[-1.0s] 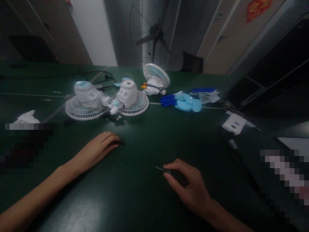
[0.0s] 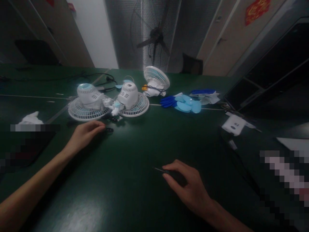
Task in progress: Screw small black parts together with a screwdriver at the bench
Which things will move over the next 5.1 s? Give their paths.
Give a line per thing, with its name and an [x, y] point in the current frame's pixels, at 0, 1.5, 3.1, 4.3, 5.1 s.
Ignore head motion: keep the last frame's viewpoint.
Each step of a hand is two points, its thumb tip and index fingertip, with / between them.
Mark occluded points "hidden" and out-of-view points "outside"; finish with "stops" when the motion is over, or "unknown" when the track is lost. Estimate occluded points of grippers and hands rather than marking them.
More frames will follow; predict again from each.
small black part with green insert: [109, 130] [142, 168] [133, 223] [104, 130] [104, 130]
left hand: [104, 128]/[104, 127] [145, 171]/[146, 168] [123, 209]/[138, 212] [86, 136]/[86, 133] [92, 131]/[92, 127]

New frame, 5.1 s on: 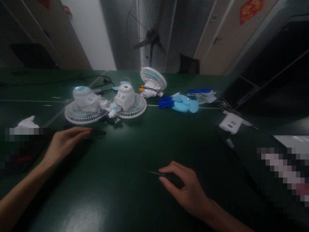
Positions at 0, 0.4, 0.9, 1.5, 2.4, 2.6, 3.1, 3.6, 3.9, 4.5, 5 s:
small black part with green insert: [101, 133] [101, 133] [101, 133] [101, 133] [101, 133] [101, 133] [101, 133] [102, 133] [102, 133] [111, 140] [145, 172]
left hand: [88, 134]/[89, 130] [92, 133]/[90, 128] [92, 132]/[91, 128] [83, 129]/[86, 125] [87, 129]/[87, 126] [89, 130]/[88, 126] [94, 132]/[93, 127] [101, 135]/[100, 130] [100, 136]/[100, 130] [109, 142]/[112, 140] [145, 177]/[154, 167]

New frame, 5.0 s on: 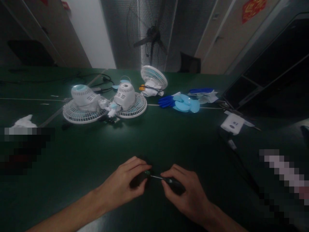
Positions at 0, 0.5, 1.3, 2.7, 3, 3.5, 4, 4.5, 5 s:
small black part with green insert: [145, 174] [145, 175] [107, 135] [99, 131] [98, 131] [104, 134] [140, 176] stops
left hand: [145, 179]/[155, 169] [146, 180]/[155, 170] [104, 139]/[107, 133] [96, 133]/[94, 130] [97, 132]/[94, 129] [104, 137]/[105, 133] [141, 181]/[144, 178] stops
right hand: [166, 181]/[161, 180] [163, 183]/[159, 180] [165, 179]/[162, 175] [165, 179]/[162, 176] [165, 180]/[162, 176] [165, 179]/[161, 176] [163, 185]/[158, 182] [161, 185]/[158, 184] [160, 187]/[156, 184]

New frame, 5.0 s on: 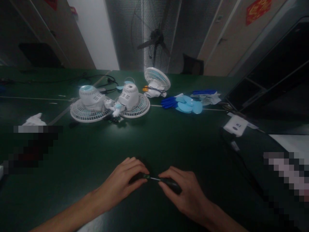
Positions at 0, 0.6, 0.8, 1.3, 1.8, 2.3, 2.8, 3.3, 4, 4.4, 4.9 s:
black-handled screwdriver: [166, 182] [170, 176] stops
small black part with green insert: [144, 176] [145, 177] [136, 161] [94, 128] hidden hidden hidden hidden [117, 138] [151, 168] [150, 169]
left hand: [145, 180]/[148, 177] [140, 181]/[149, 178] [129, 161]/[137, 159] [91, 134]/[90, 127] [88, 132]/[86, 130] [94, 130]/[93, 125] [96, 130]/[94, 126] [97, 126]/[94, 127] [112, 144]/[117, 138] [147, 176]/[152, 172] [148, 173]/[153, 170]
right hand: [162, 184]/[159, 182] [166, 178]/[163, 176] [166, 179]/[163, 175] [166, 179]/[163, 175] [166, 179]/[163, 176] [166, 179]/[163, 176] [166, 179]/[163, 176] [166, 179]/[163, 177] [166, 178]/[163, 176] [167, 177]/[165, 176] [168, 177]/[165, 176]

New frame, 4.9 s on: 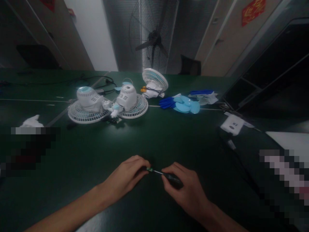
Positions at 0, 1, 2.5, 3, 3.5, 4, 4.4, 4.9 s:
black-handled screwdriver: [168, 176] [162, 176] [168, 176] stops
small black part with green insert: [148, 169] [144, 169] [97, 132] [97, 131] [99, 131] stops
left hand: [146, 173]/[151, 170] [146, 173]/[151, 170] [89, 136]/[90, 132] [92, 131]/[91, 129] [94, 131]/[94, 128] [99, 134]/[100, 130] stops
right hand: [166, 176]/[163, 176] [161, 178]/[156, 175] [165, 179]/[161, 175] stops

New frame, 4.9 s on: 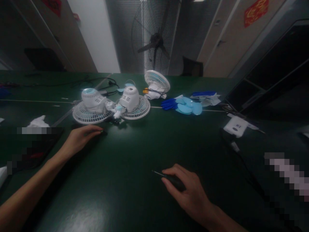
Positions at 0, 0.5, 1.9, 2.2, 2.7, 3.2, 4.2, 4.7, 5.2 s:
small black part with green insert: [104, 132] [105, 133] [139, 154] [118, 133] [108, 128] [110, 127] [115, 133] [149, 169] [150, 172]
left hand: [100, 134]/[101, 131] [101, 134]/[103, 131] [136, 161]/[140, 162] [119, 140]/[122, 138] [103, 127]/[103, 124] [110, 129]/[110, 126] [117, 134]/[116, 133] [152, 173]/[153, 172] [151, 177]/[157, 168]

